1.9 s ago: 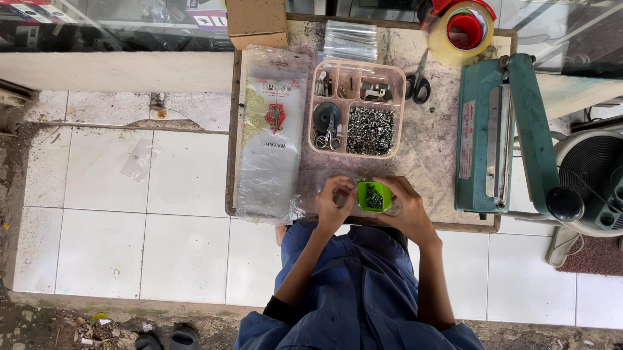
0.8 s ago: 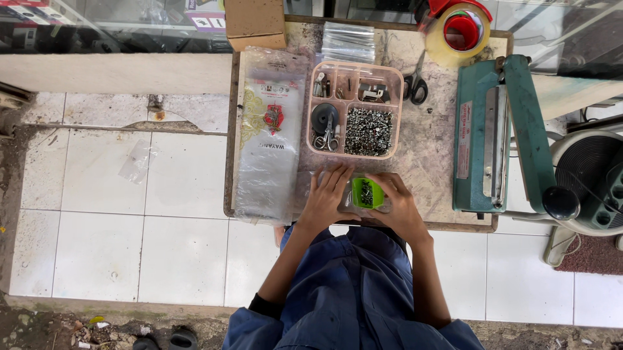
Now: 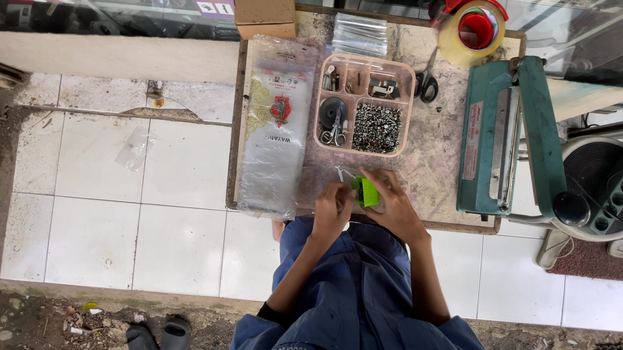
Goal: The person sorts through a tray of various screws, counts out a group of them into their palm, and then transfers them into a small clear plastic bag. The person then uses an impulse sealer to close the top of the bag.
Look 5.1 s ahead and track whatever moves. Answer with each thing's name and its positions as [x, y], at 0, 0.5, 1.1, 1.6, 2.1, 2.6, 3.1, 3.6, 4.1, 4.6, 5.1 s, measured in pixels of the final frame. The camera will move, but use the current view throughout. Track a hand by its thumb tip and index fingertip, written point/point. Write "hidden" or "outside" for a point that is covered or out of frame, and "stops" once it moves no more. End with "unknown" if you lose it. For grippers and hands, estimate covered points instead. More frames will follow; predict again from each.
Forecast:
small green plastic cup: [367, 192] [368, 193] [366, 192] [368, 192] [390, 186] [388, 191] [402, 204] [413, 209] [444, 165] [375, 174] [368, 172]
small clear plastic bag: [329, 185] [331, 184] [332, 179] [333, 179] [357, 178] [355, 176] [372, 190] [374, 196] [369, 179] [354, 166] [361, 167]
left hand: [351, 193]/[349, 188] [360, 197]/[362, 200] [354, 220]/[352, 204] [343, 219]/[344, 210] [367, 223]/[352, 200] [391, 193]/[384, 162] [382, 193]/[376, 167] [356, 203]/[353, 164] [339, 186]/[340, 182] [330, 180]/[337, 172] [333, 178]/[342, 164]
right hand: [364, 205]/[358, 170] [367, 206]/[366, 174] [359, 209]/[368, 173] [360, 204]/[365, 174] [390, 201]/[384, 168] [395, 204]/[378, 169] [416, 229]/[388, 179] [413, 236]/[393, 185] [432, 193]/[448, 143] [371, 191]/[393, 168] [408, 183]/[415, 162]

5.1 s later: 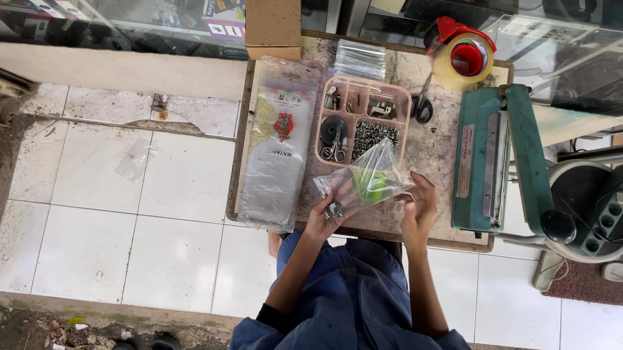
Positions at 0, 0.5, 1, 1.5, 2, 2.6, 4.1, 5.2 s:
small green plastic cup: [370, 185] [370, 185] [370, 185] [370, 185] [370, 185] [370, 185] [392, 184] [397, 205]
small clear plastic bag: [362, 182] [361, 186] [384, 174] [382, 173] [363, 174] [367, 179] [337, 200] [362, 210]
left hand: [334, 191]/[343, 179] [325, 187]/[342, 176] [341, 189]/[368, 182] [368, 214]/[376, 200] [372, 221]/[374, 207] [359, 215]/[365, 202] [337, 218]/[337, 186] [355, 221]/[342, 178]
right hand: [408, 198]/[415, 178] [411, 185]/[425, 171] [351, 213]/[370, 200] [380, 219]/[385, 205] [386, 220]/[387, 216] [384, 216]/[388, 204] [399, 201]/[405, 185] [389, 210]/[377, 202]

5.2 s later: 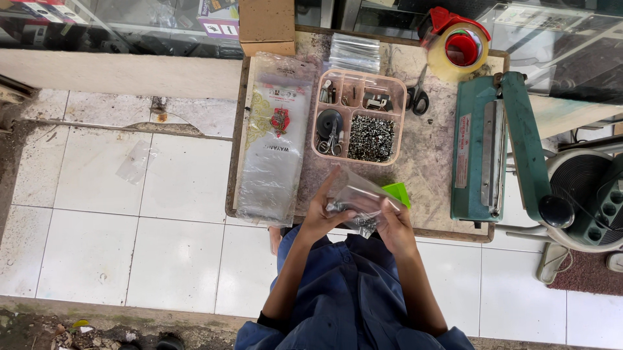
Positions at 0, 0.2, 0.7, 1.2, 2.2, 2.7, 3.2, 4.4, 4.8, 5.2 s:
small green plastic cup: [395, 195] [395, 195] [353, 193] [317, 171] [333, 170] stops
small clear plastic bag: [358, 202] [399, 206] [439, 204] [413, 200] [435, 220] [489, 217] [500, 188] [481, 173] [474, 168] [476, 168]
teal impulse sealer: [498, 150] [498, 150] [498, 150] [498, 150] [498, 150] [498, 150] [498, 150] [538, 152] [505, 140] [498, 139]
left hand: [352, 214]/[338, 171] [367, 213]/[357, 180] [354, 208]/[353, 176] [333, 193]/[319, 159] [428, 223]/[413, 226] [468, 212]/[457, 199] [479, 177]/[469, 172] [484, 172]/[477, 166] stops
right hand: [386, 201]/[373, 194] [435, 215]/[427, 213] [470, 209]/[453, 199] [442, 199]/[425, 198] [455, 221]/[457, 209] [532, 223]/[536, 223] [559, 186]/[557, 186] [556, 171]/[577, 136] [506, 178]/[529, 152] [501, 182]/[520, 157]

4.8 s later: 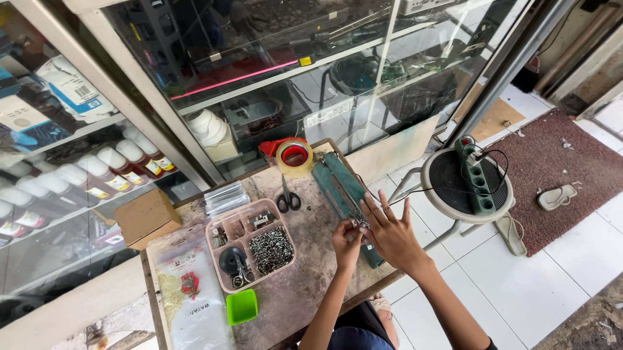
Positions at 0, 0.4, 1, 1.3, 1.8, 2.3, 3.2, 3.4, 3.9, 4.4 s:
small clear plastic bag: [358, 226] [356, 227] [359, 222] [362, 230] [368, 231] [368, 233] [369, 233] [371, 232] stops
right hand: [361, 230]/[361, 204] [363, 233]/[360, 209] [362, 231]/[360, 209] [364, 224]/[365, 206] [416, 222]/[411, 229] [403, 227]/[406, 214] [404, 217]/[405, 211] [411, 213]/[414, 208] [404, 220]/[406, 211] [398, 215]/[404, 202]

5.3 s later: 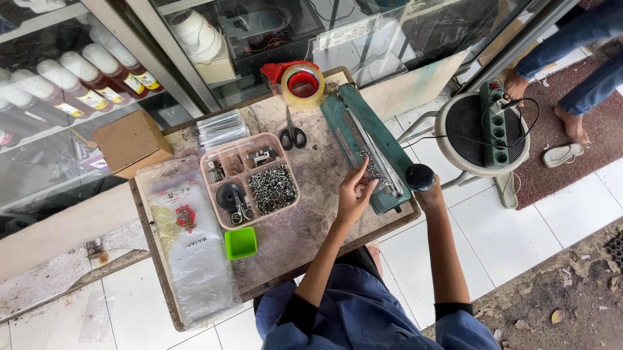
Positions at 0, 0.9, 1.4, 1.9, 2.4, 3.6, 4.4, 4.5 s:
small clear plastic bag: [383, 177] [378, 175] [374, 172] [371, 171] [371, 170] [384, 167] [381, 178] [375, 183]
left hand: [374, 180]/[366, 157] [378, 183]/[364, 156] [375, 181]/[359, 151] [374, 180]/[360, 150] [374, 182]/[359, 151] [371, 180]/[355, 154] [370, 189]/[358, 166] [366, 198]/[354, 173]
right hand: [412, 179]/[413, 170] [382, 156]/[381, 137] [383, 162]/[379, 139] [388, 170]/[377, 143] [389, 169]/[378, 141] [419, 150]/[413, 150] [438, 172]/[430, 172] [438, 182]/[430, 184]

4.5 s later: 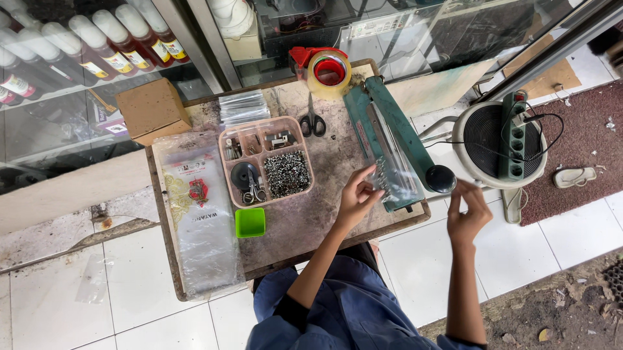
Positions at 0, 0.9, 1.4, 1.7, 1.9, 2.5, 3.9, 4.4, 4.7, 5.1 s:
small clear plastic bag: [392, 178] [303, 200] [300, 205] [298, 207] [299, 206] [304, 206] [306, 201] [306, 202] [305, 213] [305, 217]
left hand: [381, 192]/[372, 166] [299, 244]/[299, 227] [294, 239]/[295, 229] [293, 240]/[293, 232] [294, 239]/[292, 234] [294, 228]/[285, 238] [295, 220]/[284, 223] [300, 227]/[304, 222] [301, 227]/[301, 220] [300, 230]/[292, 219]
right hand: [458, 185]/[449, 186] [329, 226]/[317, 221] [317, 231]/[308, 225] [320, 227]/[310, 225] [318, 223]/[312, 222] [320, 217]/[324, 211] [321, 209]/[323, 209] [317, 222]/[311, 220] [320, 218]/[314, 215] [321, 217]/[315, 212]

